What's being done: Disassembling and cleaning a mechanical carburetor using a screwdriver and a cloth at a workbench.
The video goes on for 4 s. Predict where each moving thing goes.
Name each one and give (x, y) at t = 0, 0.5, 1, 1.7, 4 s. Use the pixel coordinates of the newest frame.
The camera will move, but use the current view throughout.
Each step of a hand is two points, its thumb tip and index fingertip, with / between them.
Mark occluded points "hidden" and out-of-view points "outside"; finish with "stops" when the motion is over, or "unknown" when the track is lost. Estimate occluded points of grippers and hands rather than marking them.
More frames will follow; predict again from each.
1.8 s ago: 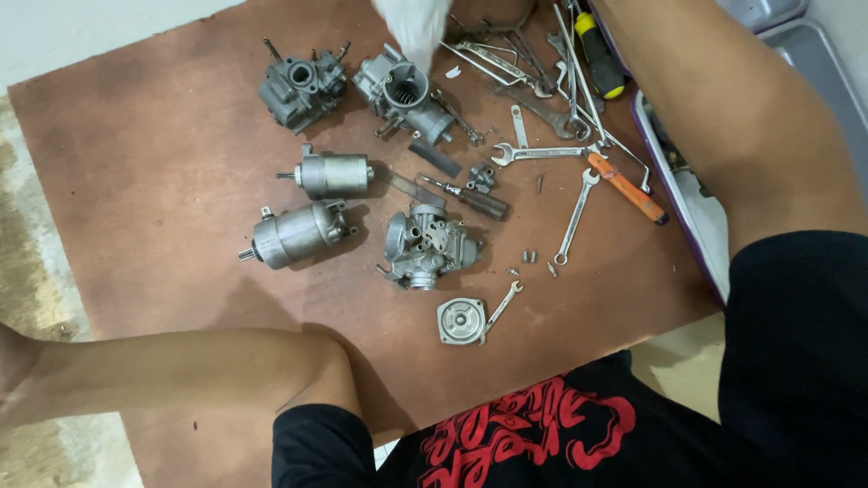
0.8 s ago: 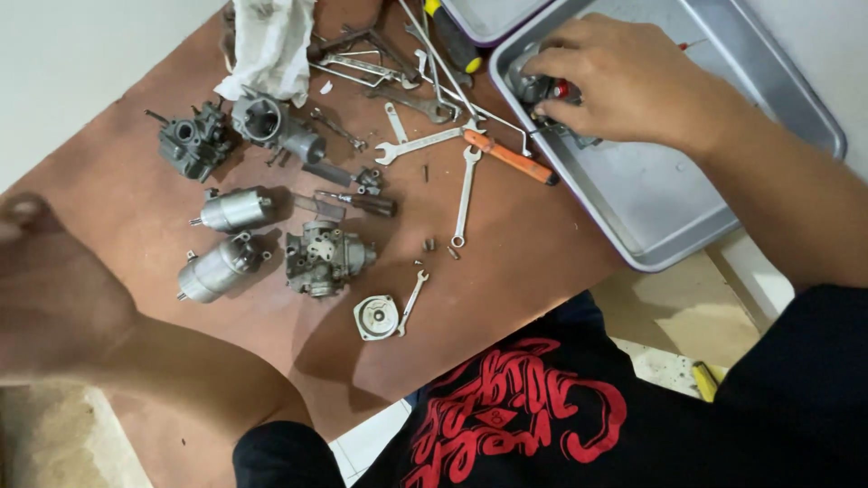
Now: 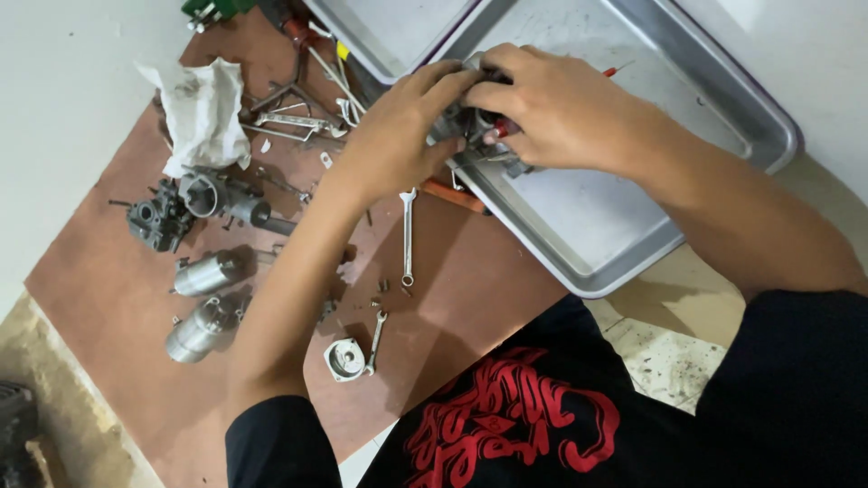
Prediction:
large grey carburetor with float bowl: (486, 122) (540, 85) (549, 71) (548, 65) (381, 117)
thin red tester screwdriver: (505, 129) (556, 105) (563, 96) (567, 82) (251, 191)
left hand: (446, 149)/(474, 70) (440, 68)/(486, 31) (342, 25)/(363, 25) (371, 62)/(390, 69) (178, 324)/(170, 309)
right hand: (508, 131)/(479, 102) (573, 109)/(534, 59) (572, 100)/(536, 54) (560, 84)/(542, 36) (235, 209)/(234, 190)

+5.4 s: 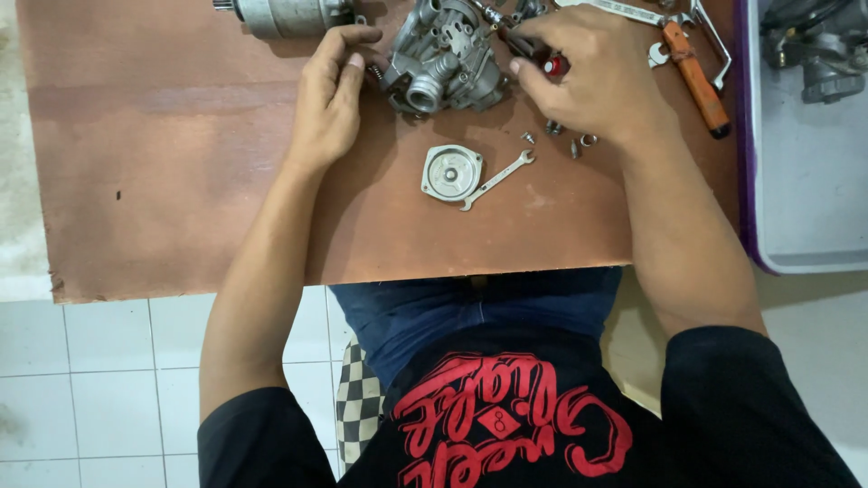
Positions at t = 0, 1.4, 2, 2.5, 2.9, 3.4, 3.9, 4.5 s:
large grey carburetor with float bowl: (816, 52) (816, 52) (816, 52) (816, 52) (789, 21) (827, 9) outside outside
thin red tester screwdriver: (556, 65) (517, 95) (545, 86) (748, 94) outside outside outside (819, 99)
left hand: (356, 62)/(376, 31) (381, 85)/(389, 42) (384, 91)/(387, 40) (390, 86)/(389, 38) (389, 93)/(388, 42) (387, 99)/(386, 47) stops
right hand: (522, 66)/(523, 28) (495, 104)/(519, 91) (541, 92)/(550, 62) (768, 19)/(795, 17) (781, 15)/(830, 9) outside unknown

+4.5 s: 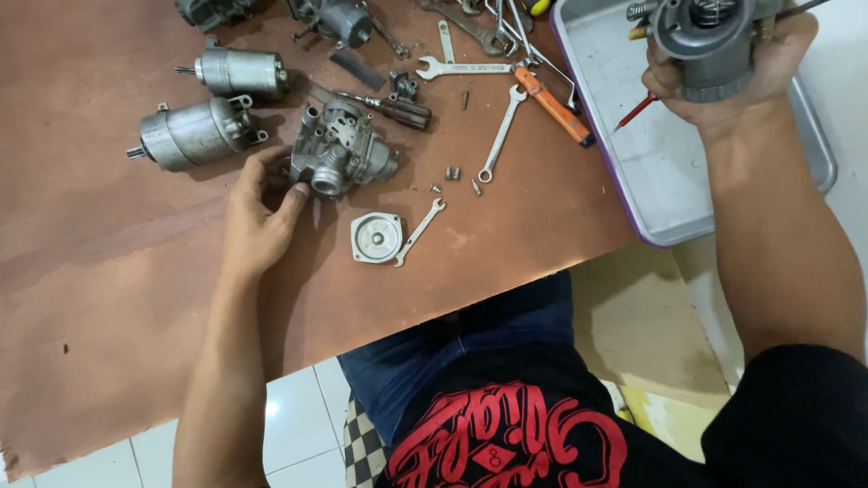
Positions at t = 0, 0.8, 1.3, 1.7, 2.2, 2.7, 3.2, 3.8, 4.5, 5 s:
large grey carburetor with float bowl: (708, 38) (444, 122) (330, 173) (320, 182) (310, 184) (272, 171) (287, 170) (359, 196) (402, 191) (414, 193)
thin red tester screwdriver: (640, 107) (518, 136) (440, 154) (442, 157) (443, 148) (487, 170) (499, 200) (502, 246) (514, 257) (513, 254)
left hand: (301, 191)/(288, 150) (284, 193)/(244, 135) (367, 235)/(250, 134) (357, 239)/(243, 143) (328, 242)/(245, 134) (290, 225)/(210, 133) (298, 225)/(222, 133) (375, 250)/(309, 145) (419, 235)/(363, 144) (427, 238)/(373, 151)
right hand: outside/(682, 2) (485, 98)/(463, 96) (351, 136)/(355, 147) (345, 129)/(365, 145) (344, 136)/(360, 149) (501, 184)/(475, 173) (499, 193)/(482, 187) (489, 237)/(476, 232) (492, 245)/(492, 244) (489, 241)/(487, 239)

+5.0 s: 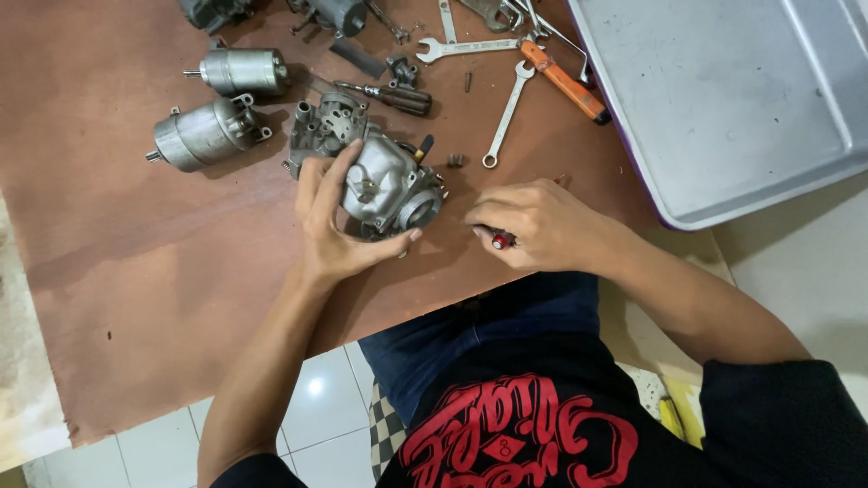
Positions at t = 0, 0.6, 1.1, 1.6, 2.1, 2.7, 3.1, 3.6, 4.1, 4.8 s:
large grey carburetor with float bowl: (387, 184) (392, 187) (396, 183) (400, 172) (413, 171) stops
thin red tester screwdriver: (503, 240) (485, 231) (499, 222) (501, 202) (498, 190) (478, 197) (465, 211) (467, 202) stops
small metal drain screw: hidden (405, 206) (424, 196) (426, 182) (426, 173) (418, 180) (415, 185) (409, 180) stops
left hand: (418, 226)/(356, 142) (433, 225)/(368, 146) (434, 216)/(367, 146) (444, 210)/(370, 137) (453, 206)/(385, 138) stops
right hand: (479, 227)/(476, 225) (435, 208)/(428, 208) (450, 197)/(444, 195) (445, 182)/(442, 175) (438, 168)/(435, 164) (424, 167)/(433, 162) (425, 176)/(431, 172) (424, 170)/(433, 164) (424, 169)/(430, 166) (423, 169)/(436, 170)

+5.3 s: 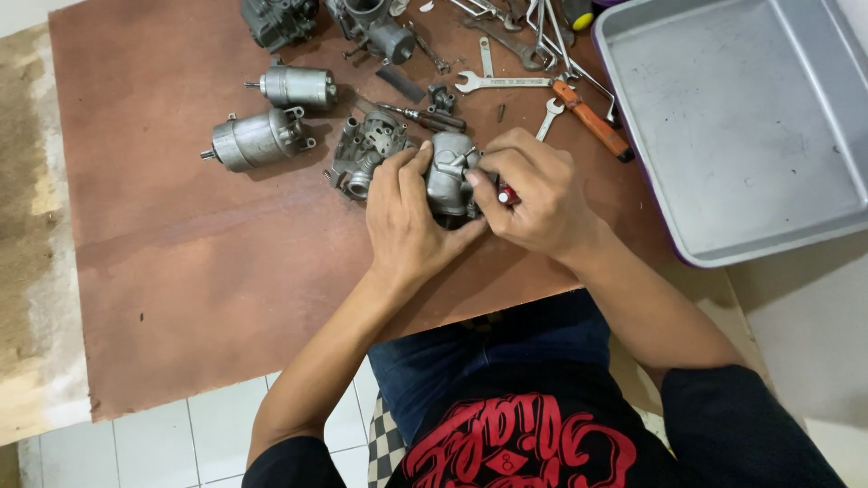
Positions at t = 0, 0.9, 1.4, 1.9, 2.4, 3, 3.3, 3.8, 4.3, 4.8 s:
large grey carburetor with float bowl: (452, 178) (462, 167) (463, 155) stops
thin red tester screwdriver: (507, 195) (519, 152) (503, 112) (499, 111) (484, 113) (485, 128) (484, 134) (486, 141) stops
small metal drain screw: (465, 169) (478, 152) (479, 136) (475, 138) (473, 138) (472, 143) (471, 150) stops
left hand: (481, 206)/(429, 146) (490, 210)/(444, 129) (484, 186)/(445, 115) (480, 196)/(445, 112) (485, 203)/(446, 117) (478, 195)/(446, 117) (476, 185)/(446, 116) (480, 182)/(446, 120) (475, 194)/(443, 121) (477, 185)/(446, 121)
right hand: (469, 168)/(479, 171) (482, 152)/(487, 150) (476, 141)/(487, 133) (477, 142)/(485, 140) (469, 143)/(478, 143) (472, 149)/(484, 147) (467, 154)/(483, 148) (472, 162)/(486, 159) stops

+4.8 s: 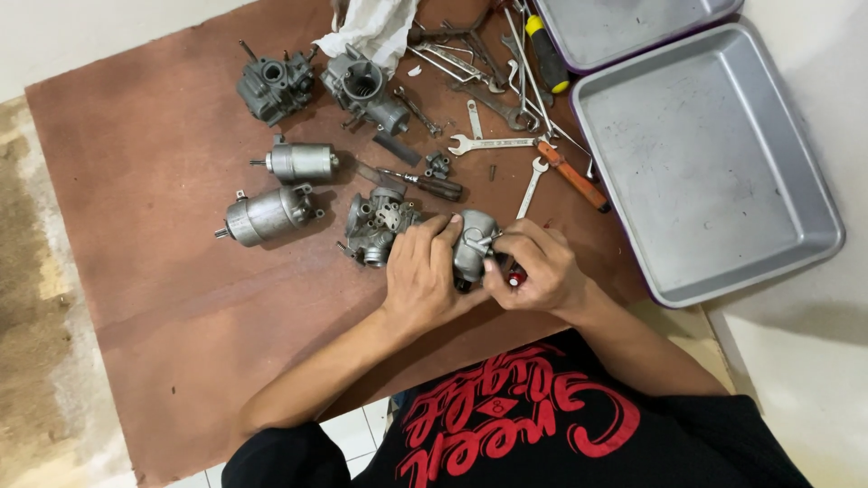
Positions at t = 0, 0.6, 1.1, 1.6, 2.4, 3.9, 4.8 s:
thin red tester screwdriver: (517, 278) (517, 279) (515, 279) (489, 169) (496, 124) stops
dark brown-handled screwdriver: (430, 186) (430, 186) (430, 186) (430, 186) (424, 189) (565, 261) (558, 267)
right hand: (486, 258)/(496, 251) (488, 258)/(494, 250) (490, 255)/(494, 253) (477, 165)/(486, 145) (443, 194)/(454, 169) (547, 264)/(557, 245) (547, 266)/(552, 249)

